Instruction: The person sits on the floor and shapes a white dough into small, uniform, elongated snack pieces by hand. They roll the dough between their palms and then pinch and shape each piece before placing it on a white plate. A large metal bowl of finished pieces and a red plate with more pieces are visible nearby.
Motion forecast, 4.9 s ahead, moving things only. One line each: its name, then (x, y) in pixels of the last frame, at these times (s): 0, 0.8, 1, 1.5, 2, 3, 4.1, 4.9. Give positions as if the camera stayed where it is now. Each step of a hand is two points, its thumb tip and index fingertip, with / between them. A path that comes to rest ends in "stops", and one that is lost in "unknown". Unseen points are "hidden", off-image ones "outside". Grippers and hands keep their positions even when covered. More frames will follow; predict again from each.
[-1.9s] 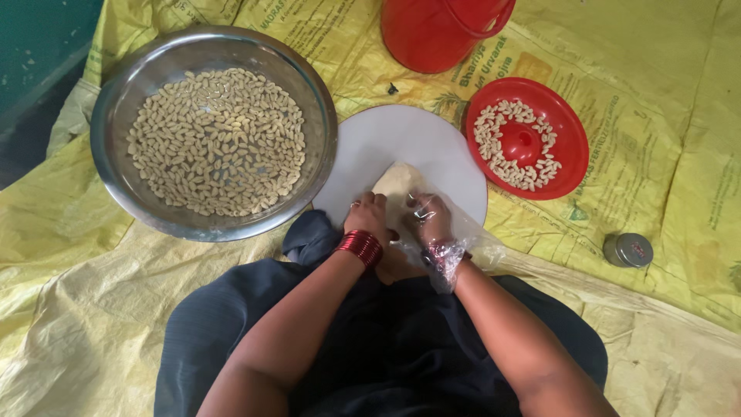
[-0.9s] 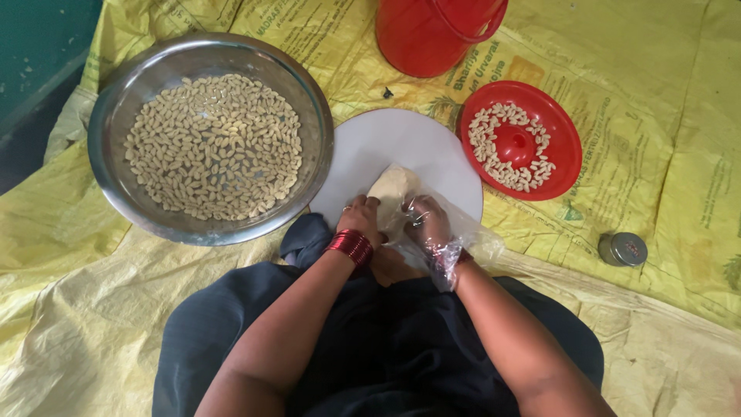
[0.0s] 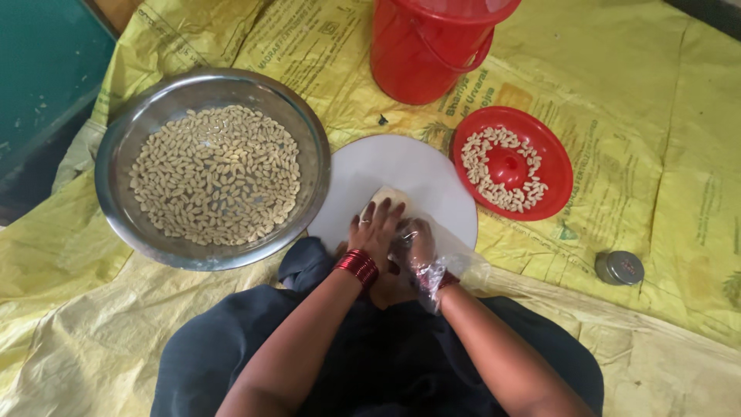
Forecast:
large white dough lump: (394, 206) (397, 216) (396, 209) (396, 208) (407, 216) (379, 229) (395, 236) (463, 256)
clear plastic wrap: (438, 255) (415, 245) (419, 251) (421, 241) (422, 245) (412, 215) (417, 237) (453, 252)
left hand: (395, 266)/(400, 204) (387, 233)/(400, 209) (390, 246)/(400, 209) (393, 240)/(407, 211) (388, 231)/(404, 215) (385, 215)/(372, 194) (395, 220)/(391, 214) (422, 263)/(432, 239)
right hand: (396, 238)/(401, 226) (404, 235)/(400, 227) (405, 249)/(412, 220) (402, 248)/(406, 227) (402, 264)/(402, 249) (486, 210)/(486, 221) (439, 253)/(437, 224) (425, 276)/(427, 237)

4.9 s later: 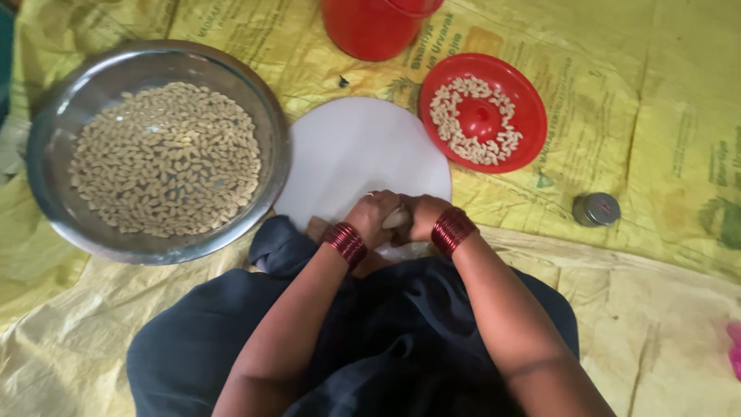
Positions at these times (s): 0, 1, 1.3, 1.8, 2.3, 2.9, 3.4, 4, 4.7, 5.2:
large white dough lump: (394, 218) (477, 211) stops
clear plastic wrap: (396, 215) (475, 216) stops
small white dough portion: hidden (513, 191) (474, 184) (433, 211) (371, 253) (434, 261) (411, 254) (383, 245) (343, 227) (424, 234)
left hand: (390, 231)/(397, 206) (378, 199)/(374, 188) (398, 191)/(393, 184) (346, 214)/(368, 168) (322, 245)/(349, 186) (441, 293)/(413, 230) (364, 205)/(336, 169) (469, 327)/(439, 235) (302, 193)/(310, 151) (423, 288)/(400, 214)
right hand: (394, 244)/(393, 204) (512, 164)/(510, 166) (491, 168)/(473, 163) (383, 224)/(390, 171) (398, 233)/(357, 190) (462, 193)/(415, 174) (406, 228)/(370, 215) (481, 179)/(402, 149) (388, 233)/(333, 224) (447, 173)/(418, 145)

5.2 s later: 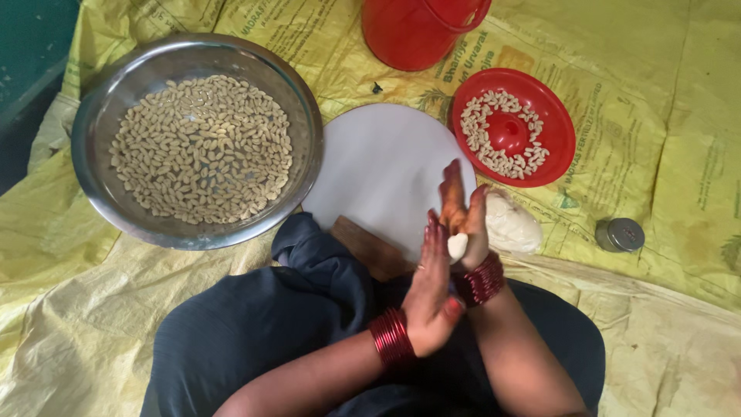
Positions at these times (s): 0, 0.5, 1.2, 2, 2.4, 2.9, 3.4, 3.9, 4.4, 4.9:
small white dough portion: (457, 246) (403, 255) (445, 265) (369, 261) (436, 277) (434, 274) (432, 270) (415, 271) (401, 271) (389, 271)
left hand: (461, 301)/(436, 223) (382, 240)/(372, 183) (456, 303)/(422, 215) (329, 236)/(305, 147) (447, 298)/(422, 205) (419, 277)/(397, 197) (422, 279)/(413, 200) (405, 255)/(398, 186) (403, 241)/(429, 190) (375, 204)/(403, 202)
right hand: (486, 187)/(455, 155) (436, 251)/(400, 194) (503, 225)/(448, 160) (408, 326)/(379, 229) (484, 260)/(433, 194) (470, 278)/(426, 190) (493, 259)/(454, 182) (465, 252)/(417, 185) (459, 242)/(437, 182) (412, 241)/(401, 218)

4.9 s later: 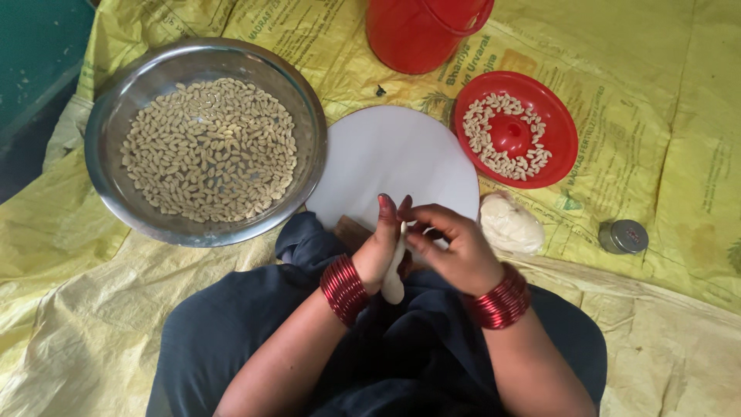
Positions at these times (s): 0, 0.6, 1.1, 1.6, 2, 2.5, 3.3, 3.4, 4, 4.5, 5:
small white dough portion: (394, 269) (384, 268) (388, 268) (397, 265) (406, 225) (428, 230) (404, 258) (406, 263) (397, 268) (382, 268) (407, 222)
left hand: (379, 203)/(408, 202) (419, 236)/(424, 241) (421, 245)/(424, 245) (401, 221)/(402, 231) (420, 230)/(422, 211) (429, 231)/(429, 236) (417, 224)/(424, 207) (421, 227)/(437, 213) (423, 227)/(424, 244) (420, 226)/(419, 234) (401, 219)/(408, 220)
right hand: (416, 239)/(405, 217) (436, 242)/(425, 220) (430, 247)/(428, 239) (446, 232)/(435, 222) (443, 222)/(439, 207) (435, 238)/(440, 219) (432, 228)/(435, 214) (434, 226)/(435, 213) (424, 239)/(426, 219) (421, 231)/(421, 214) (435, 209)/(433, 209)

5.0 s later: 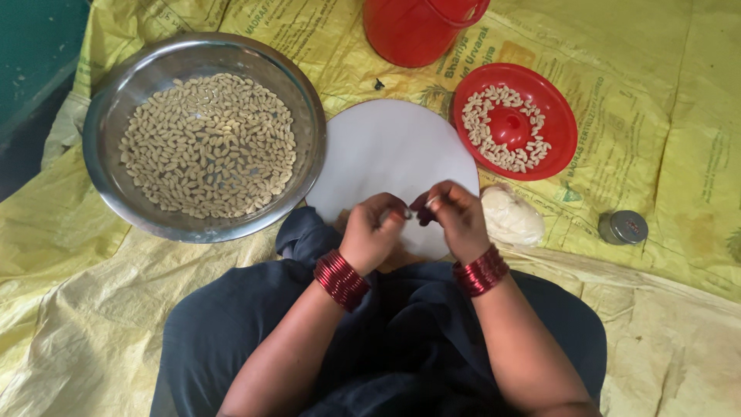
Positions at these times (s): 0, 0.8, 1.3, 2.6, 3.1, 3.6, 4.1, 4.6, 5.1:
small white dough portion: (405, 214) (375, 233) (375, 234) (384, 231) (376, 245) (377, 237) stops
left hand: (399, 212)/(406, 212) (387, 187)/(386, 193) (383, 193)/(386, 193) (391, 180)/(396, 185) (400, 191)/(403, 192) (400, 194)/(403, 198) (390, 190)/(398, 201) (393, 195)/(395, 205) (378, 183)/(388, 199)
right hand: (433, 200)/(431, 200) (423, 192)/(426, 195) (420, 197)/(425, 194) (410, 189)/(406, 187) (440, 178)/(440, 171) (407, 192)/(409, 184) (402, 197)/(398, 188) (400, 199)/(402, 195) (425, 180)/(415, 181)

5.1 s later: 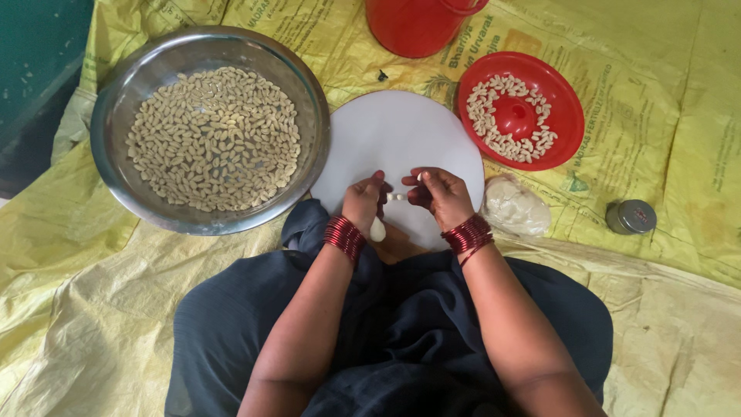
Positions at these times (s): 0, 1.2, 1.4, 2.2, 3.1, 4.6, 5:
left hand: (378, 175)/(389, 192) (381, 184)/(389, 179) (368, 168)/(375, 166) (387, 177)/(402, 185) (392, 180)/(400, 177) (394, 186)/(406, 195) (394, 184)/(397, 177)
right hand: (427, 172)/(416, 174) (419, 181)/(416, 177) (406, 186)/(398, 182) (407, 187)/(408, 184) (410, 189)/(409, 183) (431, 172)/(427, 167) (427, 173)/(423, 168)

